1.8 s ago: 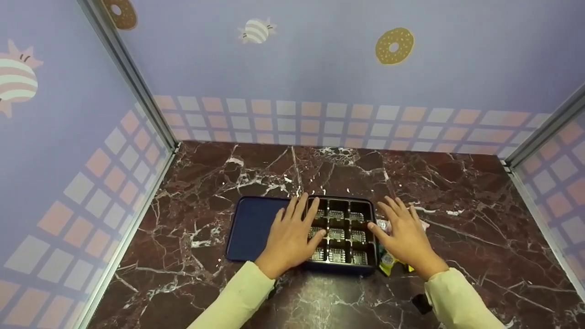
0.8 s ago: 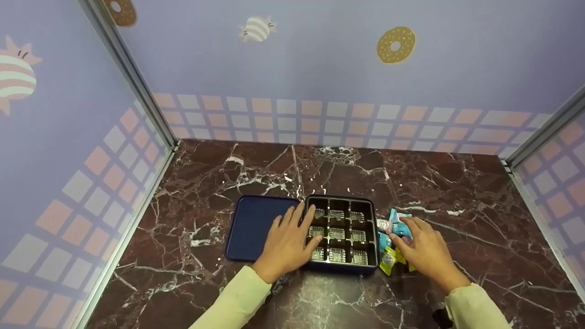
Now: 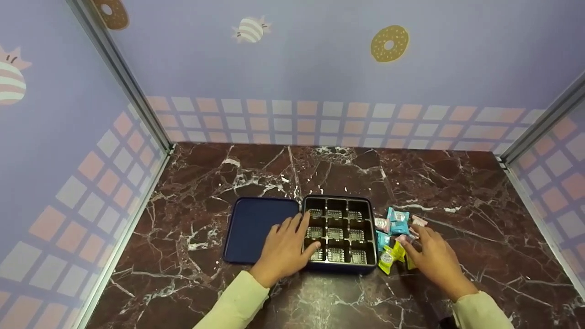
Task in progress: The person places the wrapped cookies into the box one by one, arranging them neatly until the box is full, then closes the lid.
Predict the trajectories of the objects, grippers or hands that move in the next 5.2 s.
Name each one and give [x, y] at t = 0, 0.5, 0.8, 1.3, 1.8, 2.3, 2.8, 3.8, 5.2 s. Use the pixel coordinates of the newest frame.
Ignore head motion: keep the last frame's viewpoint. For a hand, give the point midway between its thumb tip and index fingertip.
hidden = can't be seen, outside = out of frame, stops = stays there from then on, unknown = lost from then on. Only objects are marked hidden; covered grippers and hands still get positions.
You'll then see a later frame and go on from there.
yellow wrapped cookie: [411, 262] [411, 262] [411, 262] [411, 262] [414, 257] [416, 256] [416, 254] [410, 247] [383, 243]
left hand: [311, 223] [310, 231] [309, 234] [310, 236] [310, 236] [310, 236] [310, 236] [310, 236] [300, 224]
right hand: [403, 229] [409, 237] [413, 243] [411, 249] [409, 252] [413, 252] [414, 250] [406, 241] [379, 237]

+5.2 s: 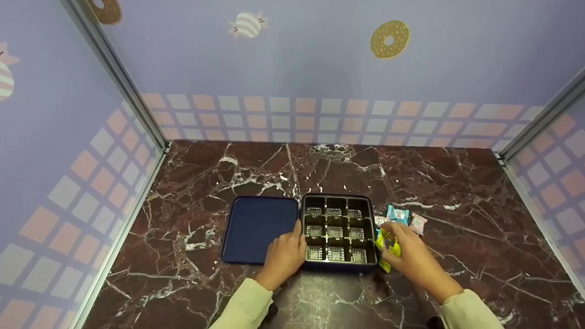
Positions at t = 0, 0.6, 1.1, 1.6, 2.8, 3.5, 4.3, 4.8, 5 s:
yellow wrapped cookie: [385, 242] [375, 243] [370, 243] [366, 247] [358, 252] stops
right hand: [379, 235] [370, 236] [364, 238] [361, 243] [360, 250] [369, 247] [377, 235] [384, 237] [384, 239]

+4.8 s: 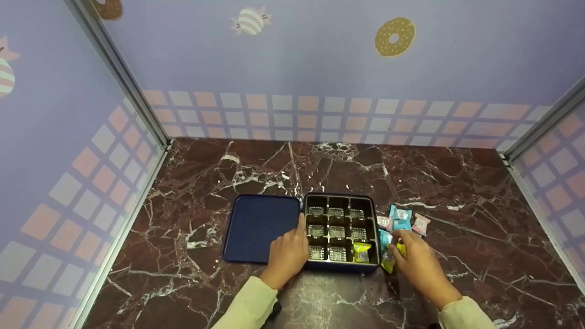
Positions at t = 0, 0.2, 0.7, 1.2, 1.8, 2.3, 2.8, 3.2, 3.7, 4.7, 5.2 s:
right hand: [387, 237] [387, 240] [386, 245] [385, 248] [384, 253] [382, 253] [381, 254] [382, 253] [383, 253] [385, 251] [386, 247]

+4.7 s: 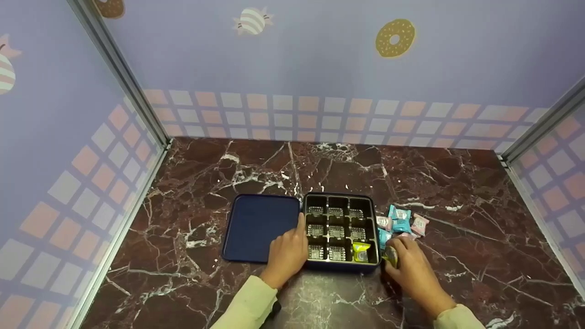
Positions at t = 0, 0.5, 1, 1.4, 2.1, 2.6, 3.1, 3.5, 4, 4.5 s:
yellow wrapped cookie: [390, 256] [392, 253] [395, 248] [395, 247] [393, 245] [387, 242] [378, 240] [372, 240] [367, 239] [362, 240]
right hand: [385, 250] [385, 246] [386, 241] [387, 239] [383, 237] [377, 235] [371, 233] [366, 234] [362, 233] [357, 234]

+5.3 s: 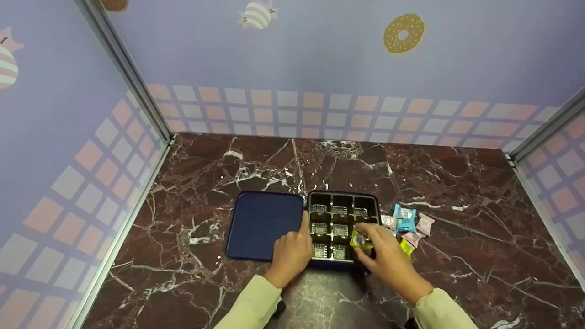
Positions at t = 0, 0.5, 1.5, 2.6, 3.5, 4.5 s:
yellow wrapped cookie: [359, 240] [353, 242] [344, 247] stops
right hand: [352, 233] [347, 237] [338, 246] [347, 242] [355, 238] [372, 233]

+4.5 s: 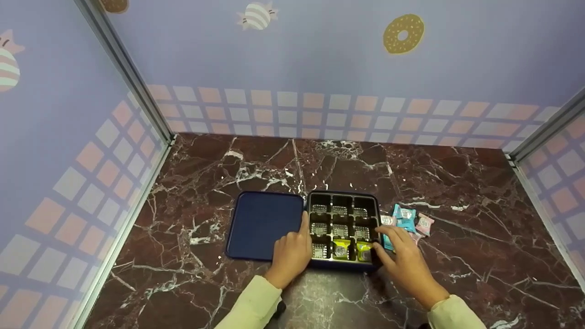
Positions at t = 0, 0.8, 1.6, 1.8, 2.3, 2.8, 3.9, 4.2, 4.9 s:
right hand: [371, 234] [389, 232] [394, 239] [395, 241] [394, 243] [396, 244] [394, 250] stops

